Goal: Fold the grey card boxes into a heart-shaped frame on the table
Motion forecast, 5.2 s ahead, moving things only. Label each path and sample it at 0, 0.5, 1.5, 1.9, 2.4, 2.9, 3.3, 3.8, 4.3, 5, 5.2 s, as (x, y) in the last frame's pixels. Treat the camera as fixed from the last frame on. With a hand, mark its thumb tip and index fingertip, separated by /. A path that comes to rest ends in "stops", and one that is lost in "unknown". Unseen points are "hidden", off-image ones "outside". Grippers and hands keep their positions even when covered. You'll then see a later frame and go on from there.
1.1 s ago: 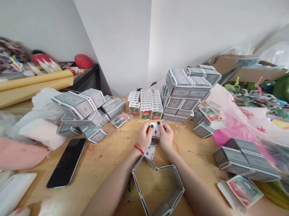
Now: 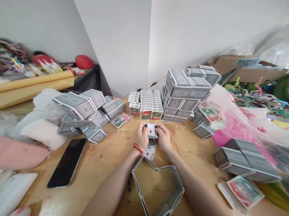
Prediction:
left hand: (146, 127)/(149, 126) (147, 127)/(151, 127) (145, 127)/(150, 125) (149, 127)/(148, 132) (148, 124)/(148, 130) (149, 128)/(148, 135) (148, 127)/(148, 132) (148, 126)/(150, 128) (150, 127)/(153, 126) (151, 127)/(150, 128) (151, 126)/(152, 126)
right hand: (156, 129)/(153, 126) (156, 129)/(154, 128) (153, 132)/(154, 133) (152, 130)/(153, 132) (151, 131)/(152, 132) (150, 133)/(146, 138) (149, 133)/(146, 137) (151, 130)/(149, 131) (159, 128)/(156, 127) (157, 130)/(153, 127) (156, 127)/(153, 126)

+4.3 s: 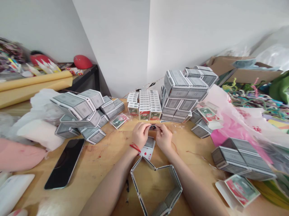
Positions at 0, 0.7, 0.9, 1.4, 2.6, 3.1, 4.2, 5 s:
left hand: (149, 128)/(152, 126) (149, 127)/(149, 128) (149, 127)/(150, 126) (147, 127)/(148, 128) (143, 130)/(150, 124) (149, 127)/(149, 127) (148, 126)/(148, 129) (154, 128)/(154, 120)

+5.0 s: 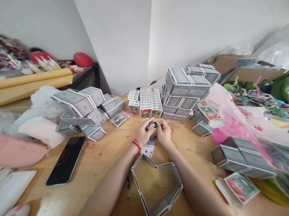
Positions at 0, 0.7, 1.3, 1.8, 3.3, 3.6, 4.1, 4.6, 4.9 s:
left hand: (155, 126)/(155, 118) (146, 121)/(145, 129) (149, 122)/(150, 128) (150, 123)/(149, 133) (147, 124)/(147, 118) (149, 125)/(149, 120) (147, 124)/(148, 120) (147, 123)/(149, 121) (150, 122)/(153, 122)
right hand: (158, 124)/(159, 128) (155, 123)/(155, 133) (155, 123)/(157, 132) (154, 123)/(155, 129) (156, 123)/(154, 120) (156, 123)/(154, 120) (154, 126)/(153, 119) (157, 125)/(154, 120) (158, 122)/(156, 119)

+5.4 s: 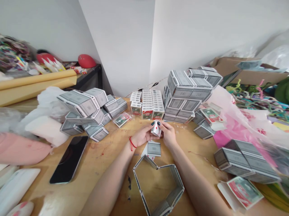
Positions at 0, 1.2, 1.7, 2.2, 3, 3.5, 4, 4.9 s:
left hand: (153, 125)/(158, 126) (157, 130)/(154, 131) (155, 130)/(154, 130) (156, 134)/(159, 127) (156, 131)/(157, 127) (156, 131)/(157, 128) (157, 132)/(159, 127) (146, 120)/(151, 122)
right hand: (159, 124)/(157, 122) (164, 121)/(158, 121) (161, 123)/(154, 120) (158, 124)/(157, 120) (156, 124)/(156, 120) (157, 125)/(155, 119) (156, 126)/(156, 123) (150, 131)/(157, 119)

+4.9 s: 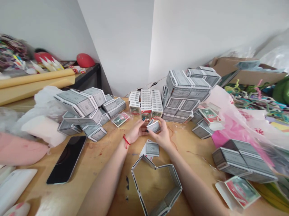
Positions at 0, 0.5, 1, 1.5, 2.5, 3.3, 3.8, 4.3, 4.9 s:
left hand: (145, 120)/(149, 122) (149, 128)/(150, 121) (154, 132)/(152, 119) (153, 132)/(151, 119) (149, 131)/(153, 121) (148, 130)/(151, 119) (151, 131)/(155, 121) (150, 125)/(150, 125) (152, 126)/(150, 126)
right hand: (149, 131)/(155, 118) (153, 127)/(157, 118) (158, 126)/(158, 116) (159, 125)/(156, 117) (154, 126)/(151, 125) (153, 130)/(150, 123) (153, 130)/(152, 124) (154, 124)/(152, 129) (156, 124)/(154, 130)

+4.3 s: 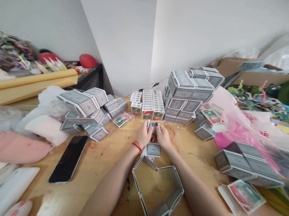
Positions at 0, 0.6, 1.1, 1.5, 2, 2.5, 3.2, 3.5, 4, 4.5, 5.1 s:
left hand: (152, 126)/(151, 125) (154, 127)/(152, 127) (151, 125)/(149, 130) (151, 125)/(150, 131) (151, 125)/(149, 133) (151, 124)/(149, 134) (153, 127)/(151, 136) (151, 124)/(151, 134) (149, 122)/(151, 129) (145, 121)/(147, 127) (148, 122)/(147, 131)
right hand: (156, 125)/(154, 130) (157, 125)/(155, 131) (155, 126)/(155, 134) (156, 125)/(154, 132) (155, 126)/(157, 136) (155, 126)/(156, 135) (156, 125)/(154, 131) (157, 124)/(156, 131) (155, 125)/(154, 130) (150, 129)/(150, 129) (150, 132)/(151, 133)

